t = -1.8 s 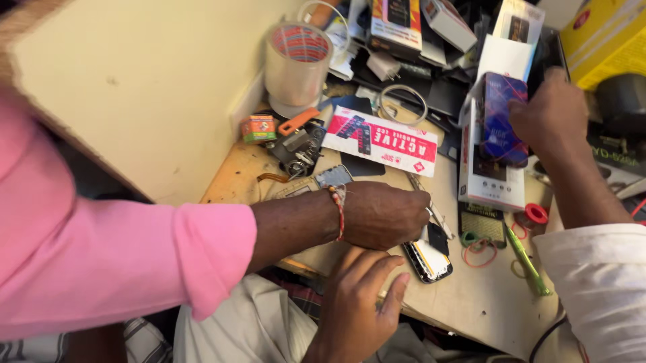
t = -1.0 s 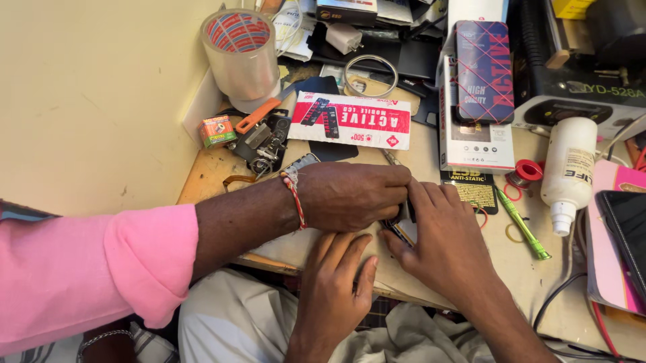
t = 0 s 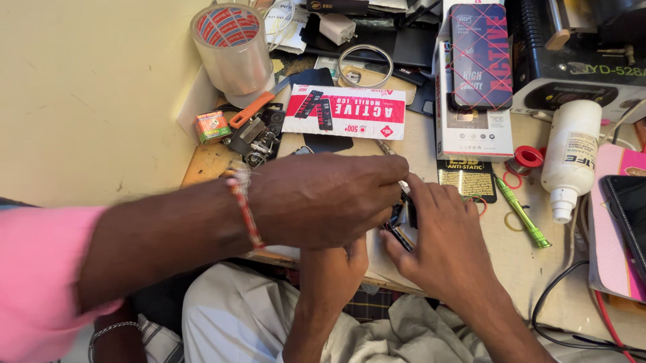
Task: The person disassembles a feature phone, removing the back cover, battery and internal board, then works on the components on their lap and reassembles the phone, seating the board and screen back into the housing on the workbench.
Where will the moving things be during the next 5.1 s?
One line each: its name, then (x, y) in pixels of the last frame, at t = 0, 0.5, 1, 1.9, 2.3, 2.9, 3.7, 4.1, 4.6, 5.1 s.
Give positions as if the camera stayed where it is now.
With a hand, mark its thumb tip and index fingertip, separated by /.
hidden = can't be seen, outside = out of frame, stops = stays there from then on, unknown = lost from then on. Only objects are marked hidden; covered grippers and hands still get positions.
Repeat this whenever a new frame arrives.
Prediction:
black phone housing: (402, 224) (383, 221) (377, 227) (383, 235) (384, 236) (383, 235) (384, 234) (383, 231) (388, 232) (395, 237)
phone circuit board with screen and black flap: (404, 237) (399, 245) (392, 243) (399, 255) hidden hidden hidden hidden hidden hidden
left hand: (361, 228)/(357, 220) (370, 205)/(368, 172) (362, 223)/(373, 188) (378, 219)/(380, 190) (375, 222)/(380, 192) (368, 218)/(378, 193) (373, 219)/(380, 195) (372, 216)/(376, 193) (376, 218)/(376, 197) (383, 222)/(382, 204)
right hand: (387, 239)/(413, 173) (382, 227)/(391, 180) (390, 202)/(382, 186) (396, 207)/(395, 194) (401, 211)/(403, 198) (406, 216)/(406, 205) (403, 215)/(403, 203) (405, 215)/(405, 205) (408, 215)/(410, 206) (412, 220)/(416, 207)

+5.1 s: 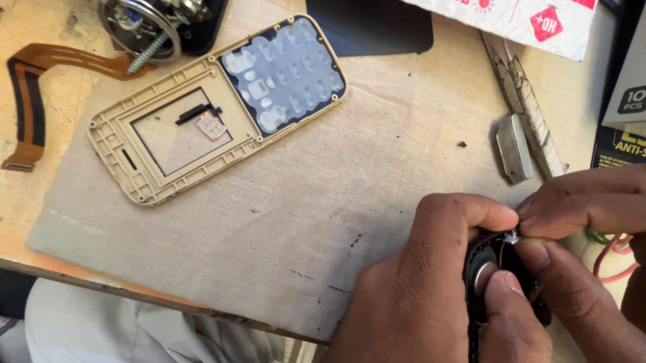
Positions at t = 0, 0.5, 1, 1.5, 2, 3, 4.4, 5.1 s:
black phone housing: (502, 294) (504, 299) (505, 297) (507, 297) (503, 292) (506, 289) outside (464, 352)
phone circuit board with screen and black flap: hidden hidden hidden hidden hidden hidden outside (479, 322)
left hand: (505, 276)/(491, 215) (510, 281)/(494, 219) (510, 273)/(490, 223) (506, 276)/(489, 225) (504, 269)/(488, 219) (503, 268)/(491, 217) outside outside
right hand: (521, 243)/(543, 220) (528, 244)/(547, 214) (532, 248)/(546, 225) (537, 251)/(547, 233) (528, 242)/(543, 229) (544, 236)/(549, 224) outside/(542, 319) (508, 351)/(540, 315)

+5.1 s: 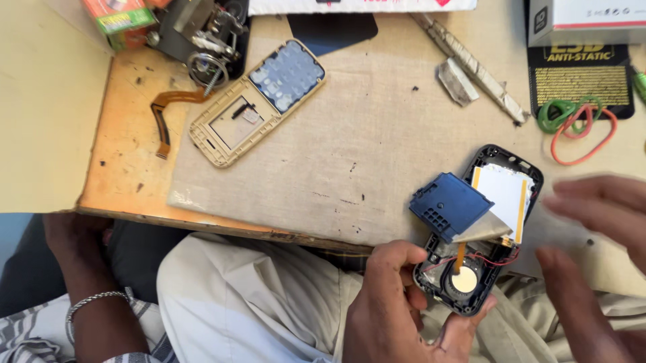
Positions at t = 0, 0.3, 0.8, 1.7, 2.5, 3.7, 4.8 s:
black phone housing: (478, 232) (497, 226) (505, 225) (504, 214) (531, 190) (504, 191) (532, 173)
phone circuit board with screen and black flap: (485, 206) (505, 209) (517, 203) (508, 188) (516, 134) (502, 134) (578, 185)
left hand: (482, 313)/(415, 255) (462, 325)/(435, 251) (457, 313)/(441, 254) (475, 309)/(450, 257) (538, 270)/(501, 205) (493, 263)/(474, 226) (486, 255)/(477, 201)
right hand: (525, 234)/(540, 193) (474, 313)/(473, 285) (475, 310)/(473, 282) (495, 309)/(496, 282) (588, 223)/(575, 210) (517, 273)/(514, 241) (522, 273)/(514, 237)

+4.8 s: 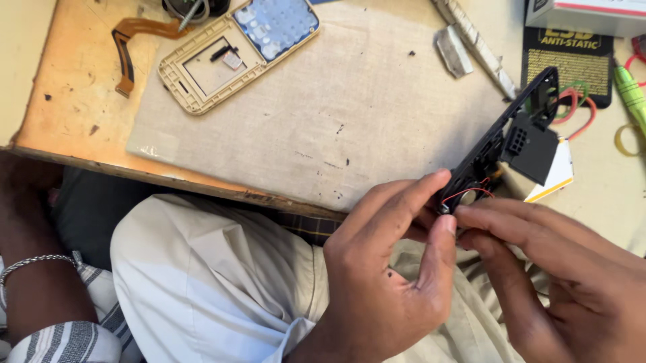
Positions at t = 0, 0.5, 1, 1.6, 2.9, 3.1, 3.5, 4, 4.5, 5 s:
black phone housing: (497, 146) (512, 135) (498, 143) (498, 132) (504, 129) (504, 133) (505, 131) (506, 130) (521, 128) (501, 157)
phone circuit board with screen and black flap: (537, 159) (553, 147) (541, 155) (540, 142) (548, 144) (547, 144) (533, 147) (523, 149) (515, 154) (519, 155)
left hand: (447, 223)/(444, 168) (432, 176)/(447, 129) (420, 169)/(425, 131) (417, 166)/(422, 134) (424, 153)/(432, 119) (424, 150)/(430, 119) (427, 145)/(429, 114) (418, 147)/(431, 116) (424, 148)/(431, 119) (414, 147)/(436, 119)
right hand: (476, 246)/(473, 211) (516, 165)/(573, 87) (484, 173)/(533, 111) (439, 164)/(456, 156) (525, 184)/(558, 140) (522, 198)/(569, 141) (514, 193)/(556, 123) (500, 190)/(549, 120) (504, 194)/(551, 145) (498, 197)/(555, 145)

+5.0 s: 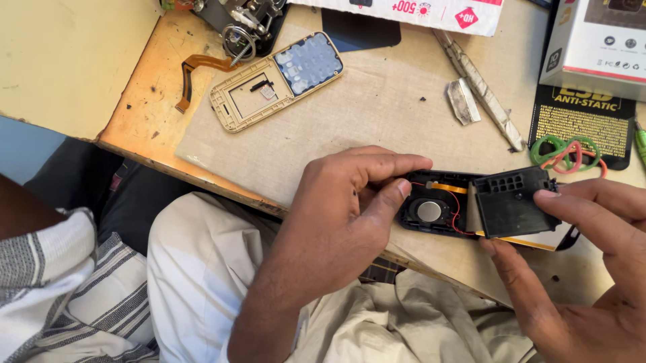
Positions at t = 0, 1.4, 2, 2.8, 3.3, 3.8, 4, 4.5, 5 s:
black phone housing: (487, 208) (488, 214) (503, 206) (552, 201) (507, 208) (498, 217) (480, 209) (464, 209) (469, 208)
phone circuit board with screen and black flap: (518, 209) (507, 211) (547, 206) (604, 202) (518, 196) (512, 203) (511, 201) (489, 198) (509, 191)
left hand: (403, 187)/(429, 163) (407, 200)/(426, 166) (441, 202)/(427, 132) (474, 198)/(442, 137) (479, 246)/(469, 129) (492, 254)/(506, 119) (437, 246)/(437, 161) (433, 241)/(427, 174) (463, 250)/(456, 137)
right hand: (496, 247)/(552, 204) (478, 245)/(542, 204) (516, 235)/(597, 199) outside (515, 239)/(568, 163) (512, 249)/(525, 186) (508, 237)/(520, 191) (480, 240)/(491, 179) (525, 246)/(517, 157)

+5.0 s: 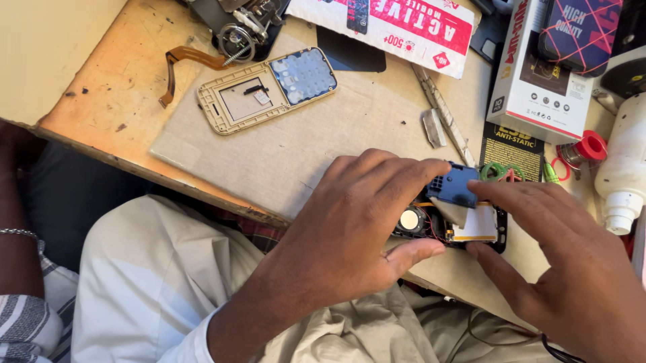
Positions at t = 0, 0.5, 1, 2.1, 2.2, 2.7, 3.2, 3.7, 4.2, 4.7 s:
black phone housing: (446, 220) (437, 221) (444, 225) (430, 220) (430, 220) (431, 221) (431, 221) (434, 219) (436, 218) (434, 224)
phone circuit board with screen and black flap: (466, 207) (475, 219) (468, 216) (473, 232) (469, 231) (472, 230) (469, 223) (464, 212) (462, 208) (459, 213)
left hand: (439, 254)/(440, 162) (434, 249)/(441, 144) (430, 256)/(451, 140) (408, 259)/(411, 184) (405, 260)/(408, 188) (395, 256)/(404, 199) (395, 254)/(405, 200) (398, 254)/(406, 203) (394, 258)/(409, 191) (390, 262)/(409, 189)
right hand: (475, 250)/(476, 180) (473, 262)/(483, 191) (475, 264)/(486, 188) (473, 271)/(473, 217) (473, 270)/(469, 218) (474, 273)/(473, 216) (477, 270)/(468, 210) (470, 263)/(468, 198) (457, 229)/(469, 201) (447, 225)/(459, 207)

